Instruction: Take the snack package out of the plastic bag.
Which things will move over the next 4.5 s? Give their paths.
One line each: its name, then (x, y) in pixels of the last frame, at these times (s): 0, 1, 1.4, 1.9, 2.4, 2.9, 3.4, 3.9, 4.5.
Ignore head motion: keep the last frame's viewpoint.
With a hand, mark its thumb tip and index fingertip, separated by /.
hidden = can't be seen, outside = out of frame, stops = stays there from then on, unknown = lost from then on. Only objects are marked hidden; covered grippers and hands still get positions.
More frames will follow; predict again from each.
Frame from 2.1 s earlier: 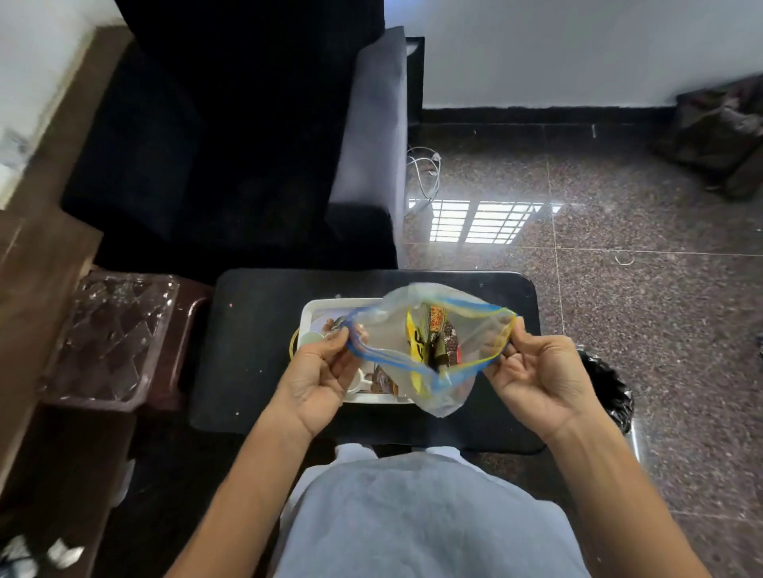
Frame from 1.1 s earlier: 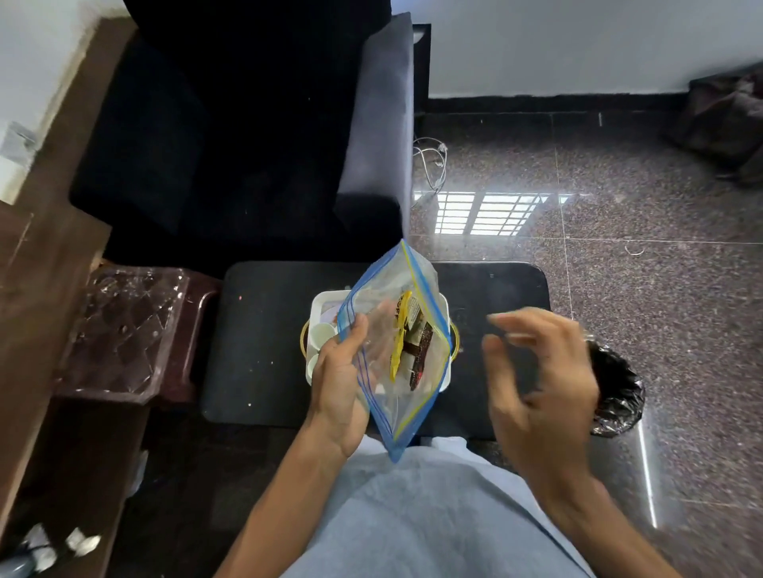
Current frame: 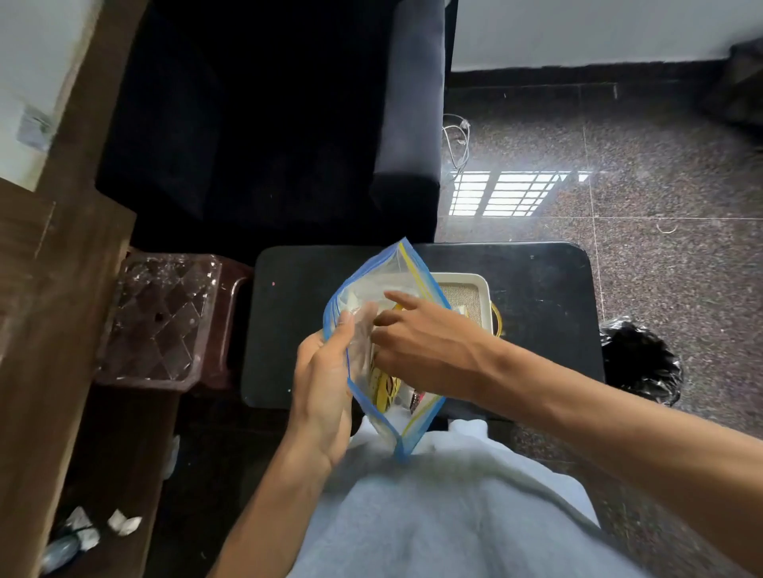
clear zip bag with blue seal: (387, 346) (480, 384) (485, 390) (504, 377) (529, 372) (514, 353) (495, 323) (496, 324) (524, 329)
yellow Zoff soya chunks packet: (385, 381) (575, 317) (550, 336) (577, 337) stops
green snack packet: hidden (496, 372) (497, 373) (515, 360) (529, 337) (488, 328) (550, 299) (643, 254) (557, 303)
brown and red mixture packet: (416, 397) (506, 394) (503, 398) (522, 390) (522, 409) (511, 385) (508, 361) (509, 341) (538, 338)
left hand: (350, 313)/(382, 308) (437, 365)/(459, 348) (444, 374)/(464, 356) (473, 360)/(483, 347) (502, 352)/(519, 340) (478, 332)/(495, 321) (462, 312)/(474, 300) (456, 312)/(466, 300) (487, 315)/(494, 302)
right hand: (386, 343)/(385, 352) (597, 321)/(591, 321) (549, 353)/(565, 351) (583, 336)/(584, 330) (508, 391)/(486, 368) (481, 347)/(481, 345) (529, 330)/(489, 331) (689, 250)/(672, 232) (568, 315)/(572, 310)

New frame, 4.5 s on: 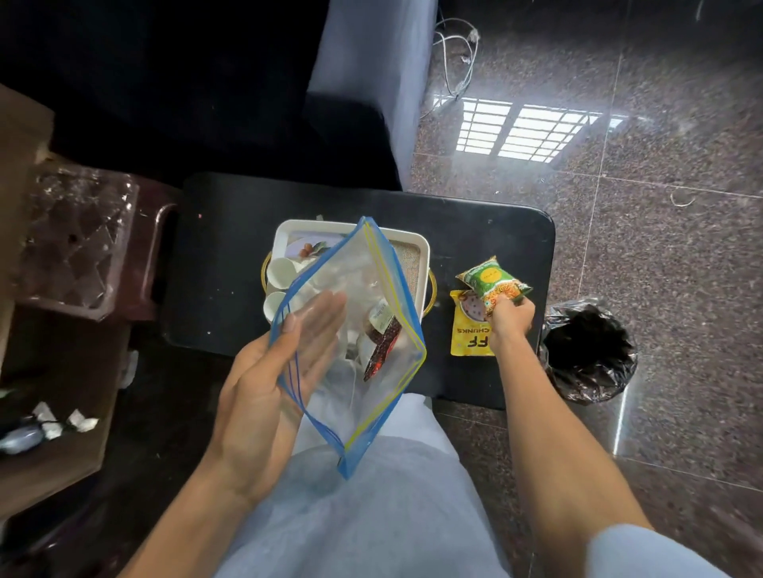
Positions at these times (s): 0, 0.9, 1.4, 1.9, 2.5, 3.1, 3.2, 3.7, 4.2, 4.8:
clear zip bag with blue seal: (353, 340) (395, 335) (405, 369) (388, 347) (365, 357) (352, 373) (351, 381) (355, 378) (397, 352) (399, 346)
brown and red mixture packet: (383, 348) (362, 373) (377, 383) (342, 453) (557, 332) (457, 332) (451, 336) (459, 340) stops
left hand: (294, 321)/(331, 298) (338, 331)/(366, 316) (329, 354)/(359, 339) (323, 349)/(350, 334) (308, 349)/(336, 337) (310, 374)/(334, 351) (312, 381)/(340, 363) (314, 375)/(336, 362) (374, 407)/(399, 401) (284, 419)/(356, 410)
right hand: (500, 299)/(510, 293) (371, 381)/(345, 374) (378, 350)/(372, 338) (332, 427)/(306, 414) (594, 352)/(592, 306) (458, 335)/(469, 328) (455, 338)/(466, 328) (470, 339)/(485, 318) (370, 398)/(390, 359) (394, 444)/(376, 459)

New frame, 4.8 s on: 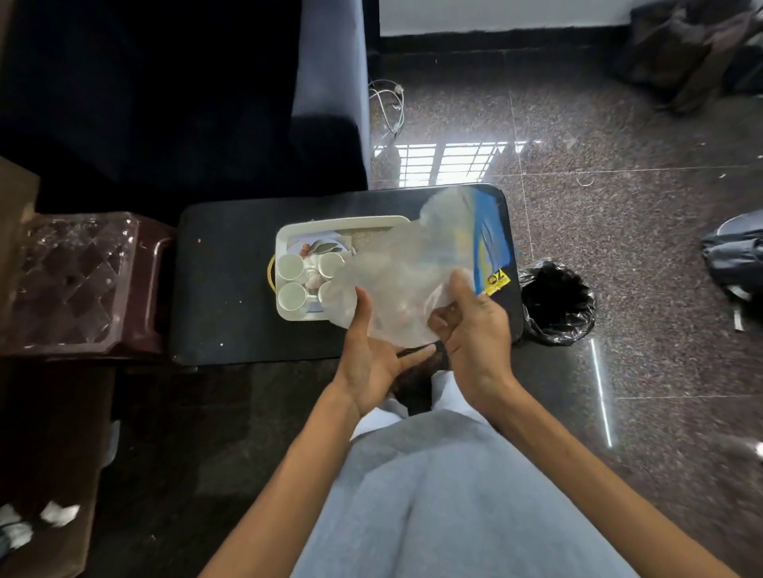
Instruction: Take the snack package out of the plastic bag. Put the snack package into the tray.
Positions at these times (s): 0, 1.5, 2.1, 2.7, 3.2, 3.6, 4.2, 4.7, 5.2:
clear zip bag with blue seal: (417, 268) (566, 291) (551, 305) stops
brown and red mixture packet: (455, 290) (455, 290) (455, 290) (455, 290) (458, 288) (451, 292) (361, 252) (326, 224) (304, 213)
left hand: (359, 287)/(405, 290) (604, 286)/(579, 222) (559, 292)/(532, 259) (536, 287)/(511, 262) (441, 291)/(433, 277) (361, 273)/(366, 267) (365, 263)/(347, 239) (316, 227)/(302, 221) (287, 216)/(287, 215)
right hand: (448, 278)/(438, 292) (606, 276)/(616, 264) (578, 298)/(581, 285) (554, 279)/(553, 276) (459, 291)/(473, 280) (458, 289)/(460, 282) (369, 230)/(375, 216) (328, 229)/(336, 216) (302, 214)/(315, 210)

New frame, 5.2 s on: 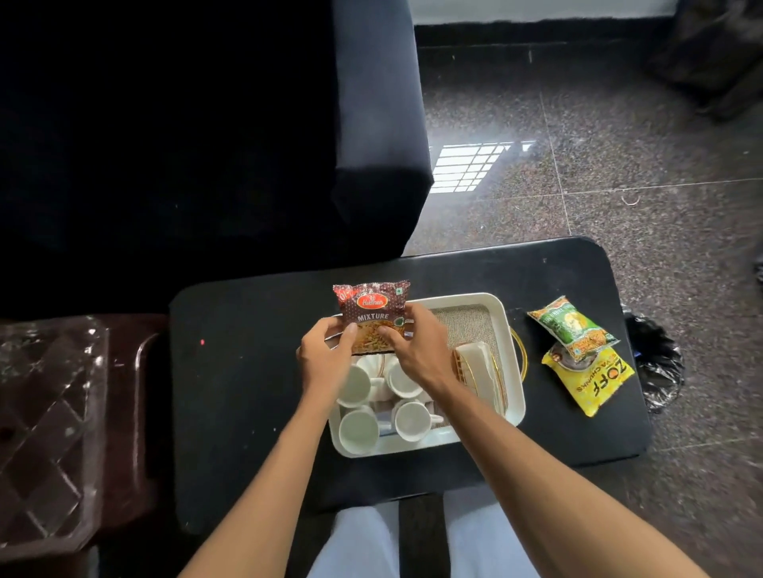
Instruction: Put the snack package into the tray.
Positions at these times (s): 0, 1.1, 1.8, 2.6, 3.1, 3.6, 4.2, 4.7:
green snack packet: (572, 328) (572, 328) (573, 328) (562, 318) (511, 306) (435, 292) (418, 310) (409, 312)
brown and red mixture packet: (372, 316) (349, 319) stops
left hand: (351, 325)/(349, 323) (323, 329)/(319, 314) (552, 338)/(555, 328) (576, 354)/(563, 330) (515, 315)/(507, 272) (426, 294)/(423, 288) (399, 327)/(408, 311) (399, 328)/(399, 315)
right hand: (377, 325)/(391, 313) (385, 322)/(403, 306) (597, 344)/(619, 336) (582, 331)/(600, 312) (541, 314)/(545, 250) (440, 295)/(446, 276) (420, 312)/(430, 297) (417, 313)/(435, 289)

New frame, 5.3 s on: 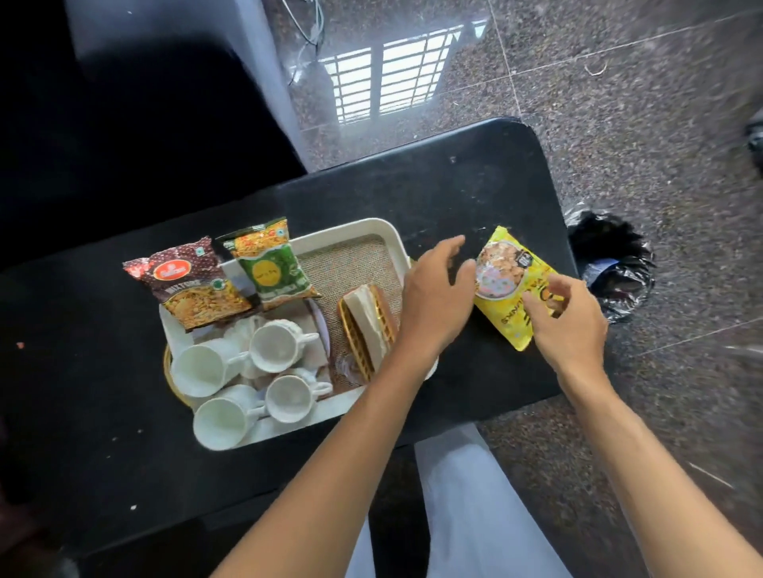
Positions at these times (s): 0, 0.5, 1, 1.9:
yellow Zoff soya chunks packet: (515, 286) (523, 285) (487, 216) (339, 216)
left hand: (467, 260)/(459, 234) (495, 256)/(478, 238) (459, 228)/(415, 154) (317, 239)/(298, 230)
right hand: (527, 293)/(546, 280) (542, 292)/(567, 278) (507, 208)/(503, 189) (365, 230)/(376, 211)

